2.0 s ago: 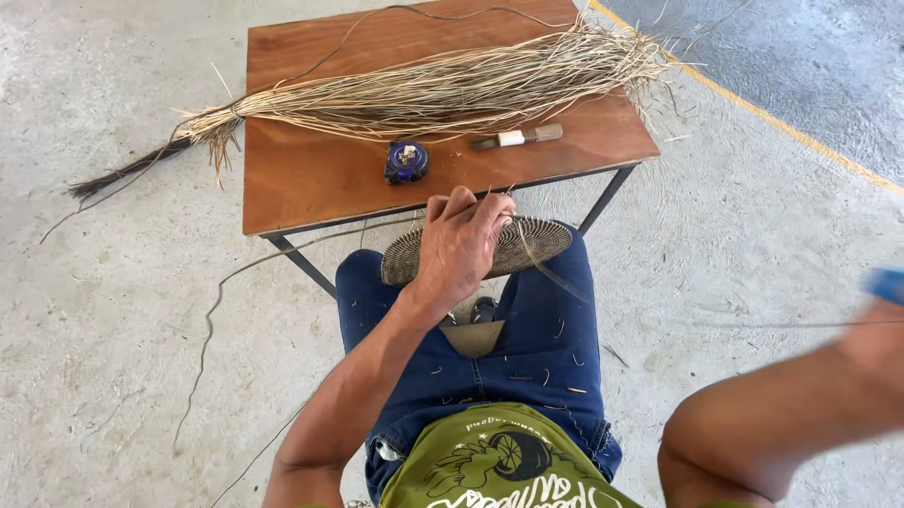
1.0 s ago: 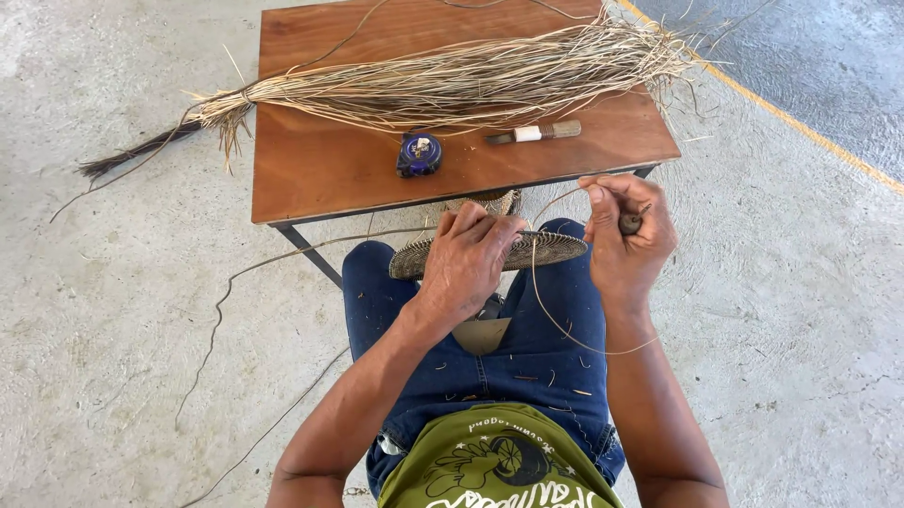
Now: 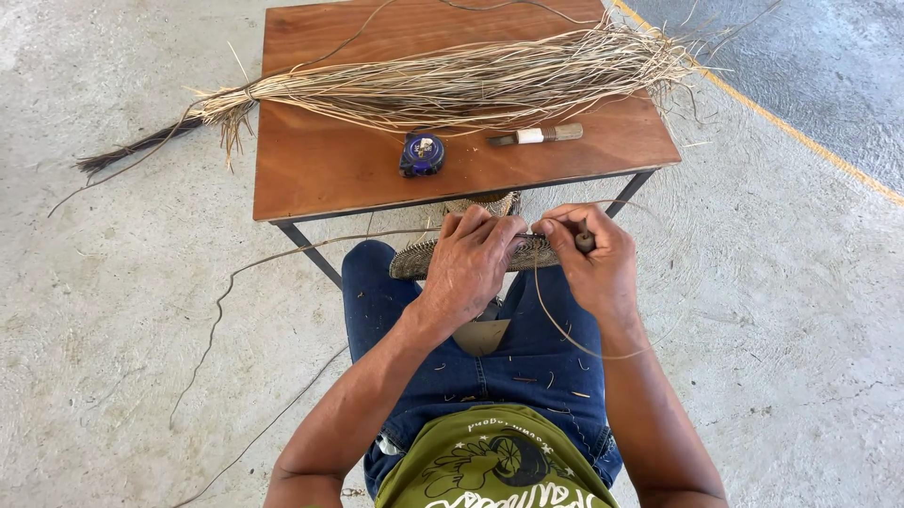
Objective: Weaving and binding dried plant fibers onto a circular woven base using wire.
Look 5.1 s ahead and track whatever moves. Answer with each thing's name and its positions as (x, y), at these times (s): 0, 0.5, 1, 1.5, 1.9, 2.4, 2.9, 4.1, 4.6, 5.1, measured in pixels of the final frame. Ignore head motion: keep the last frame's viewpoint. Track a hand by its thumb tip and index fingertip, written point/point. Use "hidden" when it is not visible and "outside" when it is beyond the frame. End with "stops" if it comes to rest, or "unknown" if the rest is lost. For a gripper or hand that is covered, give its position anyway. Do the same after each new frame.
thin pale fiber strand: (599, 356) (601, 334) (609, 324) (575, 296) (599, 164) (634, 119) (551, 101) hidden (562, 305) (585, 321)
awl with wooden handle and blue tip: (583, 241) (582, 237) (581, 235) (580, 255) (577, 259) (580, 224) (570, 244) hidden (600, 209) (592, 210)
left hand: (523, 247)/(523, 230) (524, 248)/(523, 229) (526, 245)/(524, 231) (522, 246)/(520, 238) (521, 237)/(517, 230) (529, 227)/(527, 217) (528, 217)/(549, 197) (526, 208)/(537, 188) (521, 213)/(523, 196) (522, 223)/(525, 197)
right hand: (549, 223)/(550, 219) (545, 223)/(544, 223) (540, 229)/(542, 229) (543, 243)/(545, 236) (540, 241)/(548, 222) (554, 211)/(555, 203) (551, 218)/(555, 209) unknown

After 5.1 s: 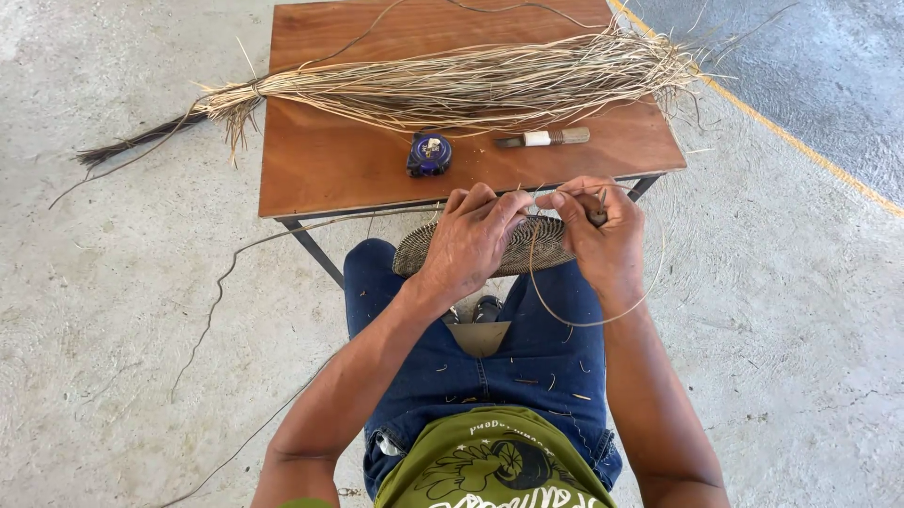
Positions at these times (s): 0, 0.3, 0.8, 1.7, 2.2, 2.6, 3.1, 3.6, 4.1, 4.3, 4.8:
round woven fiber base: (490, 246) (490, 246) (487, 247) (492, 246) (492, 244) (491, 245) (494, 257) (490, 254) (490, 261) (490, 268) (488, 276)
thin pale fiber strand: (588, 325) (588, 321) (628, 229) (537, 142) (559, 151) (609, 271) (543, 344) (581, 334) (585, 354) (582, 369) (583, 403)
awl with wooden handle and blue tip: (596, 214) (597, 215) (585, 232) (582, 194) (579, 252) (709, 320) (668, 284) (607, 229) (602, 249) (590, 259) (579, 319)
left hand: (526, 225)/(530, 200) (528, 226)/(528, 207) (529, 222)/(527, 210) (520, 227)/(544, 213) (530, 222)/(547, 204) (527, 216)/(544, 203) (523, 226)/(524, 206) (513, 236)/(510, 228) (515, 250)/(512, 240) (516, 265)/(511, 255) (507, 300)/(484, 284)
right hand: (557, 195)/(561, 195) (558, 198)/(554, 199) (555, 210)/(556, 199) (548, 192)/(550, 183) (563, 231)/(562, 226) (652, 268)/(652, 273) (715, 228)/(717, 210) (572, 201)/(576, 198) (567, 223)/(571, 218) (552, 244)/(550, 239) (542, 304)/(543, 286)

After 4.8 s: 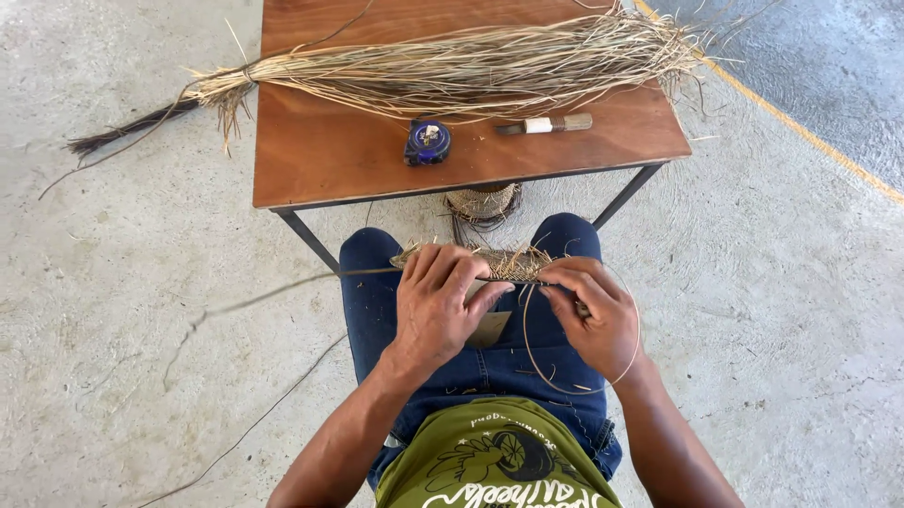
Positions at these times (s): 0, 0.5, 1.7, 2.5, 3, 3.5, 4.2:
round woven fiber base: (489, 264) (490, 262) (497, 244) stops
thin pale fiber strand: (583, 392) (587, 390) (658, 170) (564, 147) (570, 152) (583, 221) (596, 292)
awl with wooden handle and blue tip: (581, 308) (585, 310) (613, 239) (581, 240) (638, 265) (627, 236) (616, 205)
left hand: (508, 289)/(485, 272) (527, 287)/(492, 284) (557, 222)/(555, 213) (550, 210)/(573, 188) (543, 206)/(568, 186) (549, 207)/(563, 185) (547, 209)/(543, 197)
right hand: (543, 293)/(545, 274) (550, 286)/(554, 276) (589, 209)/(597, 208) (561, 216)/(571, 204) (642, 224)/(646, 225) unknown

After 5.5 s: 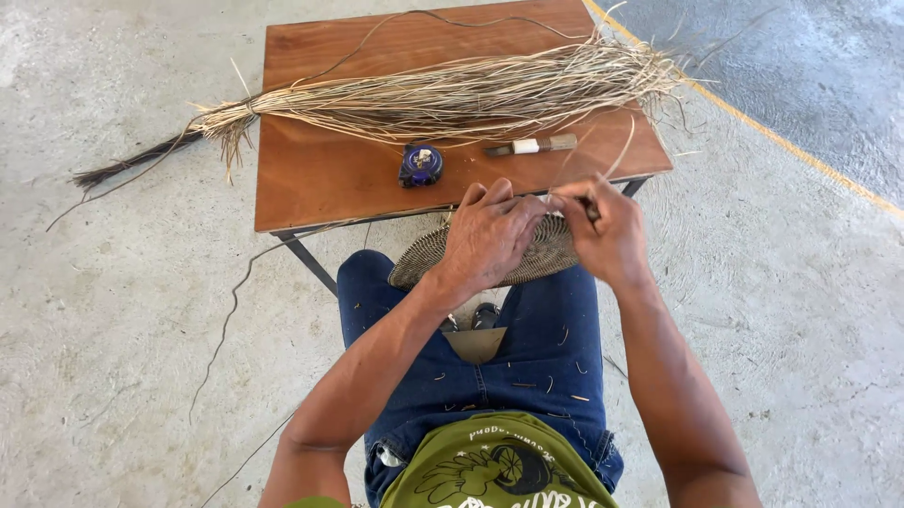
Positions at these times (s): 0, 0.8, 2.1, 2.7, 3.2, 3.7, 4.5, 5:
thin pale fiber strand: (621, 152) (551, 163) (577, 313) (577, 314) (559, 201) (568, 155) (596, 244) (716, 304)
awl with wooden handle and blue tip: (590, 210) (580, 247) (595, 227) (587, 229) (567, 271) (583, 204) (665, 278) (832, 358)
left hand: (544, 222)/(544, 210) (533, 224)/(551, 209) (521, 230)/(520, 221) (526, 233)/(524, 223) (535, 227)/(532, 214) (529, 231)/(547, 210) (525, 228)/(541, 211) (530, 230)/(537, 212)
right hand: (566, 201)/(565, 195) (559, 229)/(564, 223) (561, 201)/(564, 199) (549, 215)/(546, 214) (536, 247)/(544, 231) (547, 201)/(548, 201) (648, 227)/(646, 238) outside/(883, 396)

